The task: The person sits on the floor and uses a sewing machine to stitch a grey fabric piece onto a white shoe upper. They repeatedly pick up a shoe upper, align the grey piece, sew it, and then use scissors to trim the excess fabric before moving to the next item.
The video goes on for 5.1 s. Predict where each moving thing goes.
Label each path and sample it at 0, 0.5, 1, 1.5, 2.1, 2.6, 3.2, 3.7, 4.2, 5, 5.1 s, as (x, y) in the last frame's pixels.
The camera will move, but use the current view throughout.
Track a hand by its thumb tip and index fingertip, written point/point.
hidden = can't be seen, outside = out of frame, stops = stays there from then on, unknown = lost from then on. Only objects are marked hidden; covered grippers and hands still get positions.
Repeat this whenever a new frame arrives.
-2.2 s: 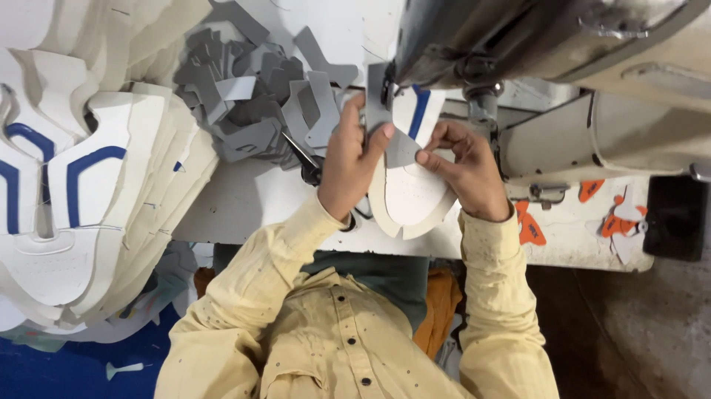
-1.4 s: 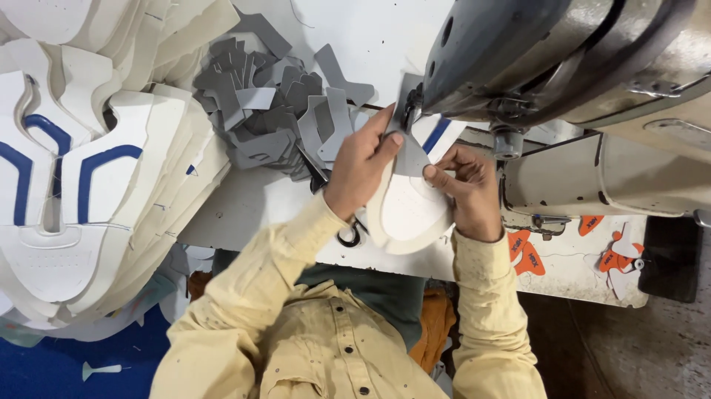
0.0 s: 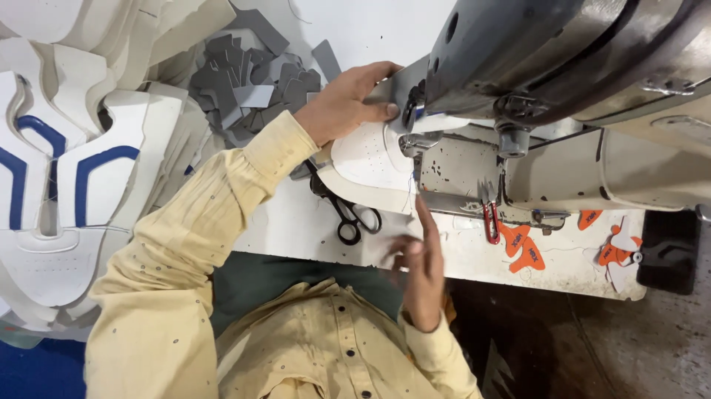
white shoe upper with blue stripes: (383, 144) (418, 150) (416, 136) (417, 134) (399, 117) (376, 92) (382, 49) (357, 104) stops
grey fabric piece: (402, 94) (399, 88) (373, 97) (372, 95) (359, 118) (360, 114) (375, 80) hidden hidden hidden hidden
white shoe upper with blue stripes: (50, 208) (50, 208) (50, 208) (50, 208) (50, 208) (50, 208) (50, 208) (50, 208) (81, 195) (320, 236) (373, 229)
left hand: (400, 113)/(414, 83) (397, 108)/(401, 71) (392, 126)/(383, 100) (386, 103)/(380, 81) (382, 128)/(381, 124) (380, 125)/(389, 135) (391, 93)/(390, 98) (197, 221)/(163, 193) (59, 203)/outside (267, 283)/(235, 227) (327, 264)/(321, 227)
right hand: (427, 230)/(431, 201) (441, 220)/(459, 191) (461, 187)/(477, 152) (440, 172)/(458, 139) (456, 155)/(465, 125) (453, 136)/(460, 110) (474, 100)/(458, 79) (437, 196)/(423, 191) (378, 223)/(365, 223) (369, 260)/(345, 234) (414, 264)/(418, 232)

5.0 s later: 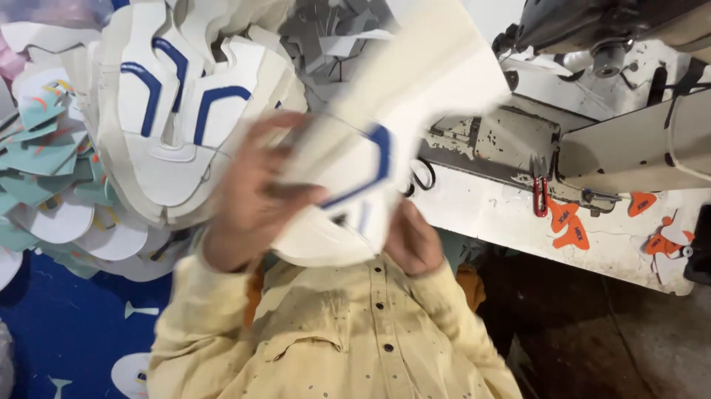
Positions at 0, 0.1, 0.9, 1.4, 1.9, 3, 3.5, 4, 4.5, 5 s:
white shoe upper with blue stripes: (367, 166) (413, 175) (433, 179) (417, 166) (418, 165) (425, 171) (425, 179) (433, 163) (425, 128) (453, 137)
grey fabric piece: hidden hidden hidden (367, 166) (385, 164) (392, 182) (396, 196) (389, 168) (390, 121) (432, 125)
left hand: (321, 187)/(301, 131) (369, 194)/(368, 160) (320, 96)/(326, 88) (364, 184)/(363, 177) (382, 180)/(380, 182) (378, 182)/(375, 179) (401, 164)/(405, 154) (444, 136)/(441, 134) (447, 91)/(444, 97) (460, 79)/(439, 77)
right hand: (404, 208)/(381, 187) (444, 224)/(451, 197) (425, 201)/(446, 173) (424, 185)/(433, 150) (420, 184)/(428, 151) (413, 211)/(431, 173) (417, 223)/(435, 188) (395, 196)/(428, 170) (395, 148)/(423, 126) (448, 156)/(465, 117)

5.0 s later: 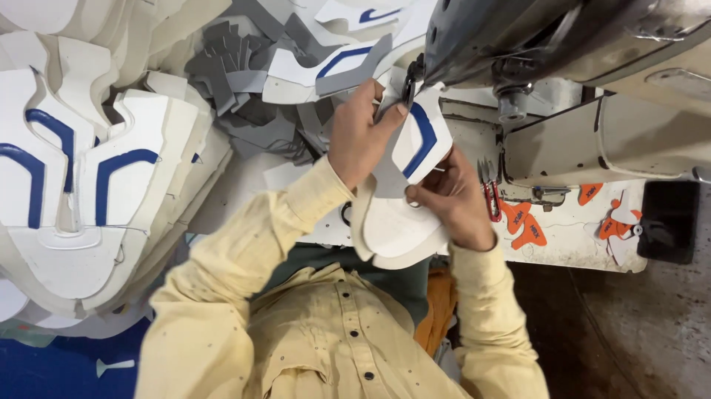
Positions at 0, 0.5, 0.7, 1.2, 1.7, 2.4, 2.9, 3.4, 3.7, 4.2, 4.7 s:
white shoe upper with blue stripes: (350, 50) (350, 50) (350, 50) (350, 50) (345, 25) (348, 16) hidden hidden hidden hidden hidden
grey fabric piece: (361, 72) (361, 72) (361, 72) (361, 72) (326, 55) (305, 50) hidden hidden hidden hidden hidden
white shoe upper with blue stripes: (411, 166) (432, 166) (435, 161) (438, 155) (438, 155) (438, 155) (433, 160) (418, 164) (423, 164) (429, 154) (413, 154)
grey fabric piece: (387, 161) (400, 148) (404, 139) (409, 134) (409, 134) (409, 134) (405, 136) (390, 140) (398, 145) (403, 133) (404, 124)
black scissors: (342, 199) (342, 199) (342, 199) (342, 199) (348, 213) (371, 143) (334, 209) stops
left hand: (407, 114)/(387, 111) (400, 140)/(398, 116) (401, 127)/(398, 102) (351, 104)/(344, 75) (313, 64)/(311, 51) (303, 44)/(298, 40) (405, 141)/(373, 89) (413, 161)/(384, 107) (406, 138)/(383, 101) (401, 132)/(392, 102) (397, 100)/(401, 84)
right hand: (407, 193)/(419, 149) (433, 179)/(440, 142) (438, 168)/(447, 136) (359, 228)/(355, 206) (360, 246)/(357, 253) (399, 166)/(376, 183) (359, 262)/(364, 235) (434, 174)/(432, 162) (426, 175)/(434, 169) (431, 167)/(434, 165) (420, 156)/(426, 166)

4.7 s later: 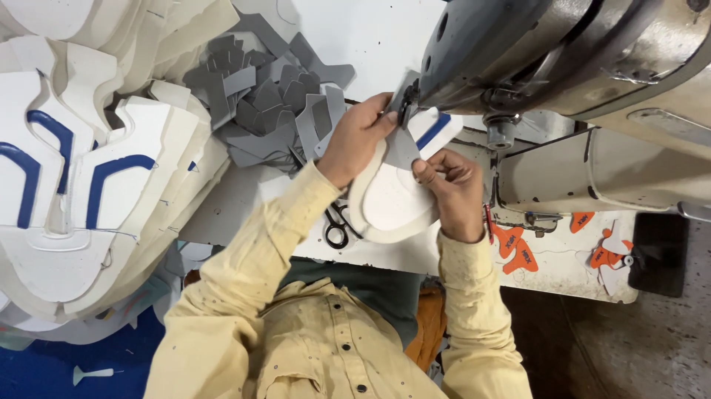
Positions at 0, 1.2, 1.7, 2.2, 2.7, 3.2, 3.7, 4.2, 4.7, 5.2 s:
white shoe upper with blue stripes: (409, 164) (379, 145) (409, 156) (411, 137) (403, 127) (373, 113) (371, 74) (343, 130) stops
grey fabric piece: (401, 135) (397, 88) (398, 85) (369, 103) (363, 106) (353, 127) (365, 104) (361, 115) (356, 129) (351, 144)
white shoe upper with blue stripes: (60, 211) (60, 211) (60, 211) (60, 211) (60, 211) (60, 211) (60, 211) (103, 205) (106, 206) (410, 228)
left hand: (395, 111)/(400, 97) (401, 106)/(405, 84) (402, 100)/(400, 79) (386, 127)/(378, 106) (364, 100)/(365, 88) (367, 134)/(366, 121) (382, 114)/(382, 114) (122, 201)/(48, 186) (83, 235)/(15, 236) (377, 248)/(382, 223)
right hand: (415, 165)/(421, 175) (423, 178)/(424, 167) (413, 226)/(436, 194) (415, 186)/(439, 152) (432, 171)/(447, 138) (432, 162)/(440, 136) (477, 109)/(457, 91) (455, 182)/(444, 171) (369, 239)/(355, 237) (449, 267)/(483, 252)

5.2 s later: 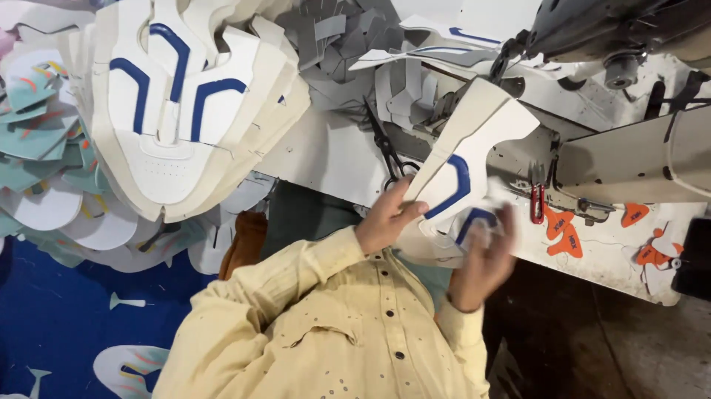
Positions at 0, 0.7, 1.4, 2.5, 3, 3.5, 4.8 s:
white shoe upper with blue stripes: (455, 188) (432, 197) (433, 190) (438, 187) (418, 178) (416, 178) (419, 172)
grey fabric piece: hidden hidden hidden hidden (326, 142) (381, 174) (387, 189)
left hand: (422, 200)/(429, 179) (426, 194)/(426, 172) (409, 175)/(412, 161) (343, 112)/(334, 108) (323, 157)/(316, 137) (374, 188)/(373, 186) (377, 184)/(375, 178)
right hand: (489, 230)/(528, 218) (433, 240)/(481, 213) (430, 223)/(448, 198) (438, 208)/(444, 203) (418, 200)/(420, 175) (419, 196)/(419, 166) (407, 216)/(418, 183)

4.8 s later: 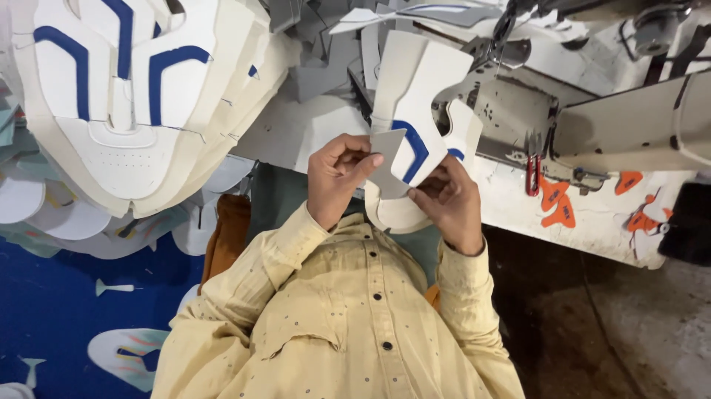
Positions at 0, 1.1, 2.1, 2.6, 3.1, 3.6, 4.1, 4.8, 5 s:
white shoe upper with blue stripes: (428, 16) (428, 16) (428, 16) (428, 16) (428, 16) (428, 16) (428, 16) outside outside
grey fabric piece: (450, 16) (450, 16) (450, 16) (450, 16) (450, 16) (450, 16) (450, 16) outside outside
white shoe upper with blue stripes: (422, 144) (458, 142) (462, 106) (497, 109) (509, 103) (506, 105) (500, 109) (503, 118) (503, 118)
grey fabric piece: (387, 164) (407, 156) (435, 94) (468, 87) (481, 81) (481, 82) stops
black scissors: (362, 105) (362, 105) (362, 105) (362, 105) (362, 105) (362, 105) (392, 175) (419, 167) (449, 80)
left hand: (376, 160)/(373, 152) (457, 121)/(442, 119) (476, 48)/(466, 49) (474, 77)/(468, 50) (484, 57)/(479, 34) (482, 59)/(474, 31) (477, 56)/(468, 27) outside outside
right hand: (409, 192)/(420, 156) (406, 187)/(430, 165) (440, 137)/(460, 101) (481, 141)/(491, 93) (497, 127)/(509, 82) (386, 193)/(388, 174) (402, 205)/(406, 193) (454, 213)/(391, 204) (493, 125)/(412, 133)

